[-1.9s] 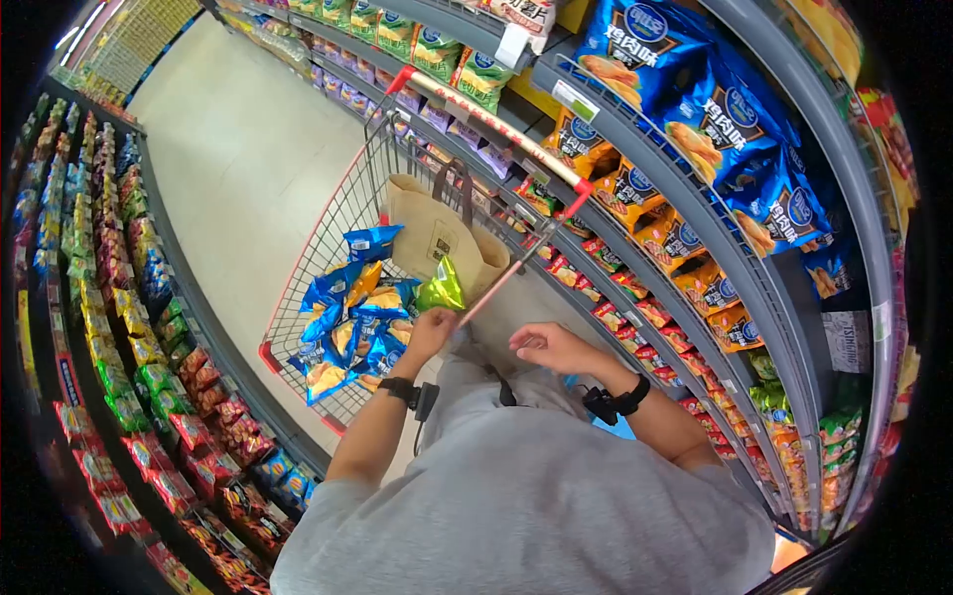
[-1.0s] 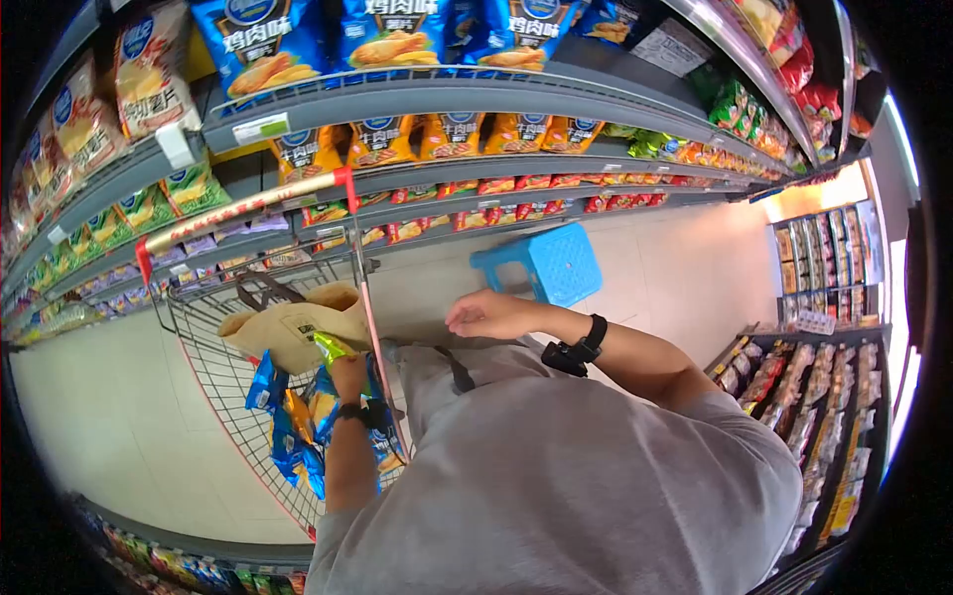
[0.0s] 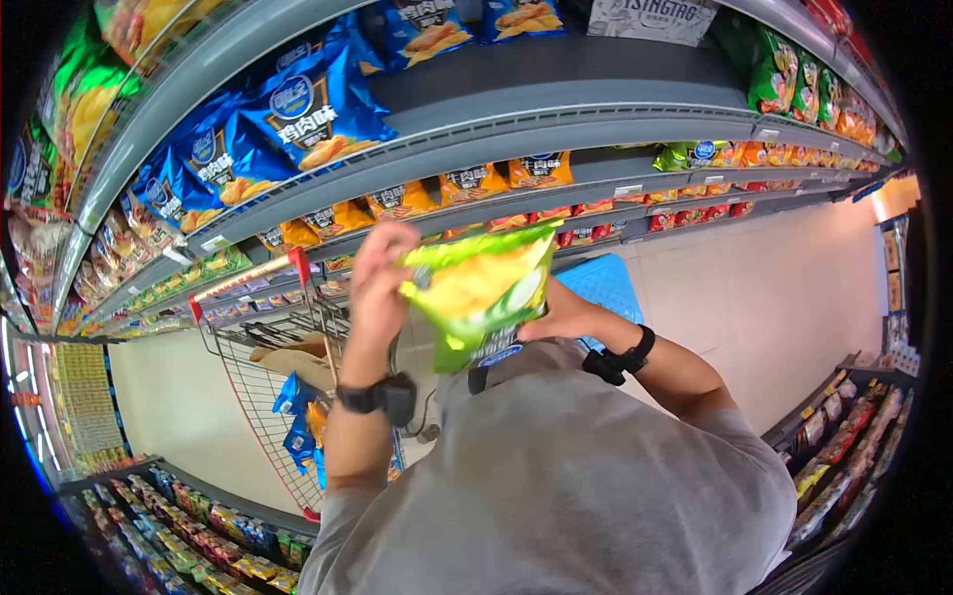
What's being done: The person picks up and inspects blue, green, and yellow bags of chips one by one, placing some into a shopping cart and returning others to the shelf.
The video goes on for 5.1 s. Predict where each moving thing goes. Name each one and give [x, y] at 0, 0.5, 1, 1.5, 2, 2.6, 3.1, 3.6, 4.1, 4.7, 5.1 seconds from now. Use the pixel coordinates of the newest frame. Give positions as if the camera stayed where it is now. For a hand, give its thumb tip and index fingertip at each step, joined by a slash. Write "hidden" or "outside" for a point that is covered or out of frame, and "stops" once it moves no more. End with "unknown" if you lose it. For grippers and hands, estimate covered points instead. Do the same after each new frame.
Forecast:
green chip bag: [479, 293] [596, 254] [586, 268] [605, 232] [622, 224] [617, 199] [666, 162] [663, 154] [642, 156] stops
left hand: [410, 272]/[410, 232] [591, 267]/[575, 222] [552, 285]/[592, 279] [560, 273]/[551, 227] [569, 269]/[572, 231] [626, 214]/[614, 191] [654, 181]/[652, 154] [661, 153]/[640, 147] [640, 148]/[615, 138] [642, 144]/[611, 126] [644, 142]/[619, 131]
right hand: [513, 332]/[497, 274] [616, 282]/[611, 245] [621, 244]/[588, 245] [631, 226]/[606, 221] [642, 225]/[620, 217] [626, 255]/[649, 212] [672, 185]/[687, 159] [674, 171]/[695, 155] [695, 149]/[708, 131] [703, 138]/[709, 130] [717, 148]/[720, 148]

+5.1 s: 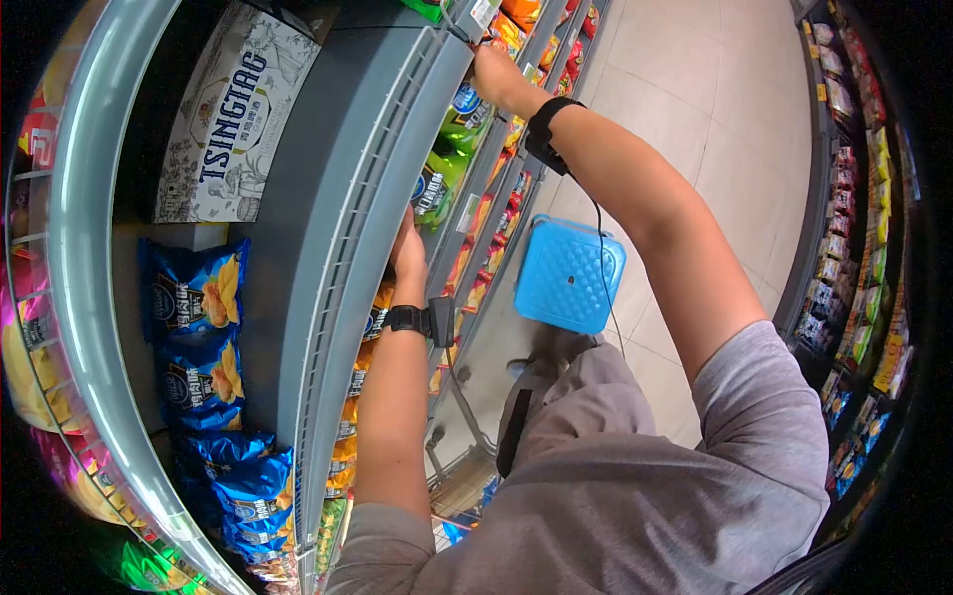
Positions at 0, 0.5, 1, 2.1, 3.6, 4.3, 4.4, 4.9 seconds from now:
blue chicken-flavor chip bag: hidden hidden hidden hidden [496, 525] outside outside [432, 519]
left hand: [407, 201]/[389, 202] [434, 187]/[410, 185] [454, 285]/[434, 267] [499, 549]/[491, 544] [498, 520]/[501, 520] outside outside [485, 536]/[482, 529]
right hand: [475, 75]/[478, 69] [467, 99]/[460, 74] [528, 242]/[522, 237] [477, 548]/[477, 545] [476, 540]/[475, 534] [450, 584]/[454, 573] [432, 584]/[435, 573] [462, 534]/[429, 495]

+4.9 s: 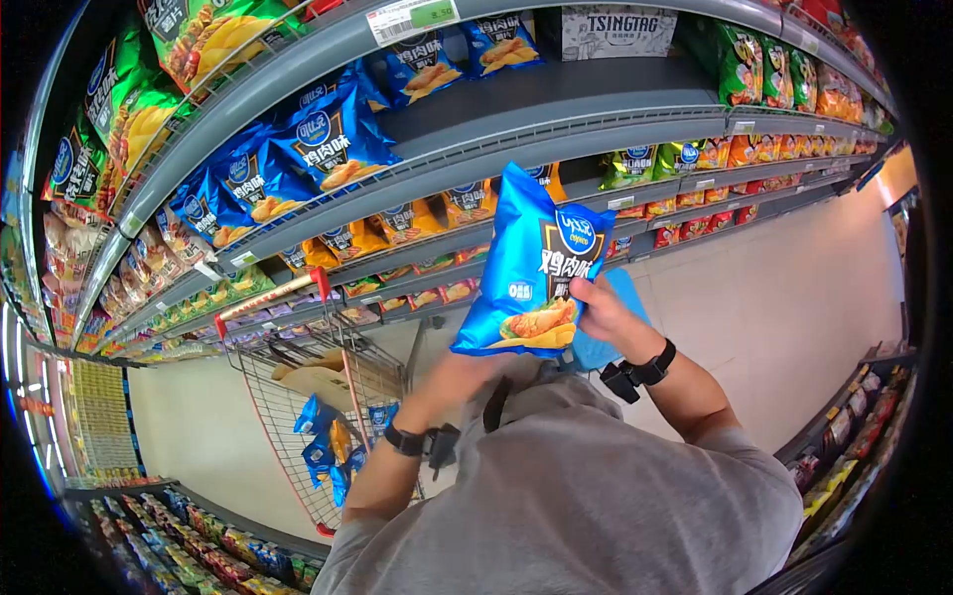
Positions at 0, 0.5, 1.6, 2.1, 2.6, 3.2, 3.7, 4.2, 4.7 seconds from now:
blue chicken-flavor chip bag: [536, 268] [461, 303] [359, 305] [380, 299] [391, 289] [403, 175] [457, 96] [430, 91] [426, 88]
left hand: [497, 357]/[503, 348] [450, 326]/[423, 287] [346, 340]/[331, 297] [339, 327]/[353, 308] [350, 318]/[359, 292] [416, 249]/[377, 173] [445, 118]/[421, 96] [427, 92]/[381, 88] [418, 130]/[387, 102]
right hand: [572, 284]/[547, 254] [478, 323]/[491, 277] [365, 332]/[384, 289] [383, 294]/[398, 288] [399, 284]/[407, 278] [418, 255]/[430, 186] [489, 121]/[500, 85] [452, 110]/[457, 70] [457, 105]/[461, 62]

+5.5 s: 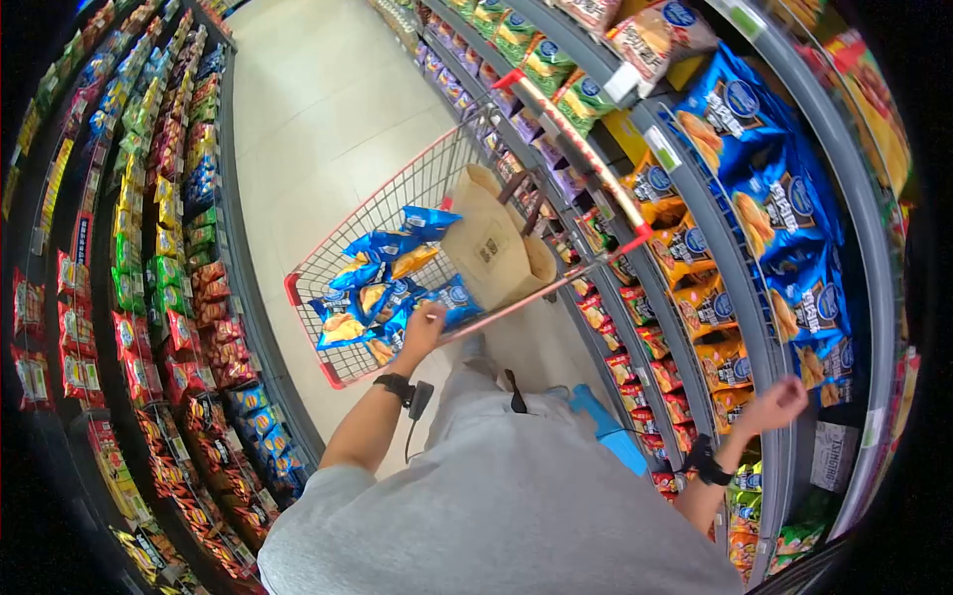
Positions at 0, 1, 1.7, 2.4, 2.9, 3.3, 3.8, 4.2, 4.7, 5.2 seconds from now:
blue chicken-flavor chip bag: [362, 272] [377, 237] [530, 272] [671, 408] [733, 490] [752, 505] [785, 496] [764, 514] [775, 513] [787, 525]
left hand: [440, 319]/[444, 311] [393, 244]/[391, 248] [461, 350]/[468, 343] [622, 396]/[633, 348] [695, 467]/[712, 428] [713, 471]/[735, 442] [738, 464]/[747, 434] [723, 485]/[736, 452] [727, 487]/[742, 455] [744, 491]/[760, 466]
right hand: [787, 378]/[792, 377] [544, 348]/[544, 341] [588, 304]/[564, 290] [634, 410]/[654, 382] [697, 478]/[702, 457] [719, 485]/[725, 472] [721, 508]/[751, 488] [729, 504]/[739, 482] [743, 498]/[747, 481] [763, 502]/[757, 483]

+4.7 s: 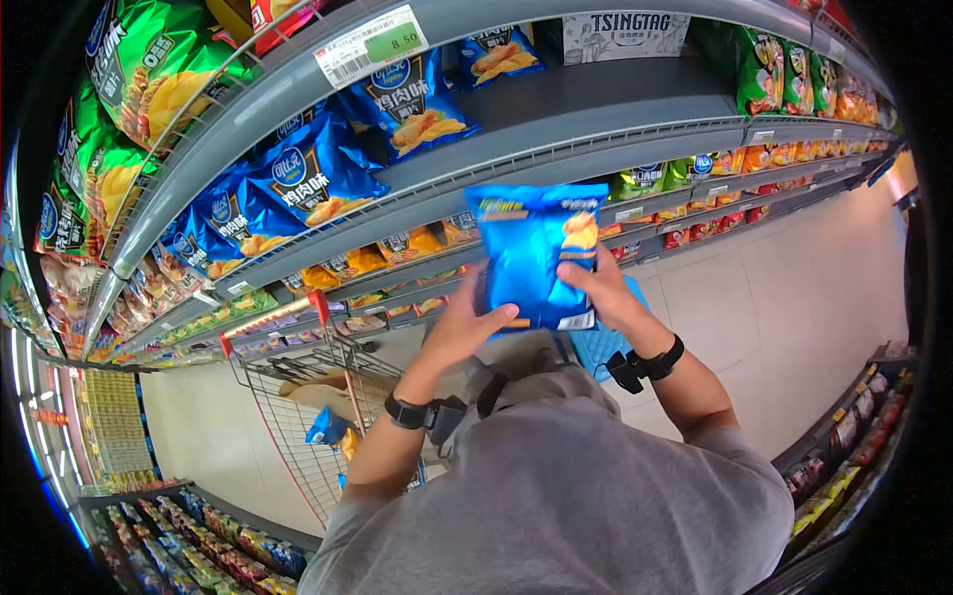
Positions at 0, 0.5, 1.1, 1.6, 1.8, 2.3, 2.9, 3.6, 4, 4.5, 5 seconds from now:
blue chicken-flavor chip bag: [536, 256] [550, 238] [567, 240] [635, 242] [668, 258] [504, 250] [514, 98] [524, 75] [505, 78] stops
left hand: [513, 307]/[493, 263] [500, 299]/[489, 253] [512, 301]/[522, 276] [552, 296]/[568, 276] [558, 295]/[579, 267] [479, 289]/[474, 227] [475, 136]/[437, 91] [497, 78]/[471, 58] [436, 198]/[429, 166] [362, 452]/[358, 443] [365, 465]/[363, 462]
right hand: [559, 267]/[561, 237] [588, 221]/[568, 220] [604, 222]/[576, 223] [669, 257]/[667, 235] [670, 286]/[701, 262] [503, 312]/[548, 271] [528, 159]/[555, 102] [536, 91]/[541, 44] [536, 97]/[538, 66] [369, 385]/[363, 385] [331, 443]/[329, 441]

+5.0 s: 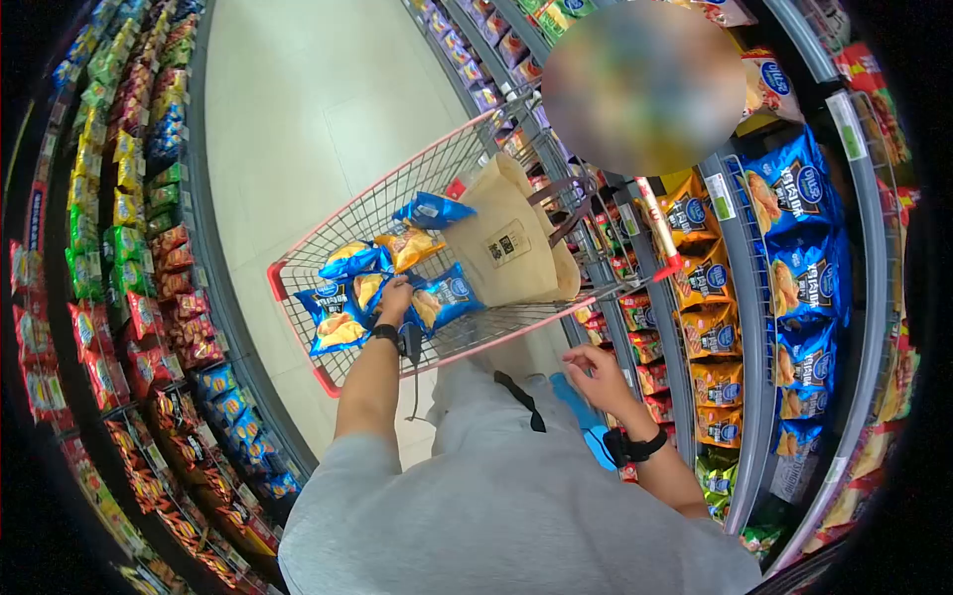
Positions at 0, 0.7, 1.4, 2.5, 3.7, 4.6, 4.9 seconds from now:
yellow beef-flavor chip bag: [408, 245] [409, 246] [510, 265] [649, 521] [616, 368] [605, 351] [604, 347]
left hand: [408, 285]/[407, 276] [414, 277]/[410, 274] [469, 276]/[467, 287] [652, 535]/[668, 510] [622, 374]/[631, 342] [614, 357]/[618, 329] [611, 352]/[617, 326]
right hand: [572, 369]/[568, 360] [576, 386]/[575, 376] [592, 425]/[589, 414] [651, 541]/[661, 522] [706, 301]/[715, 305] [710, 284]/[715, 287] [723, 343]/[723, 346]

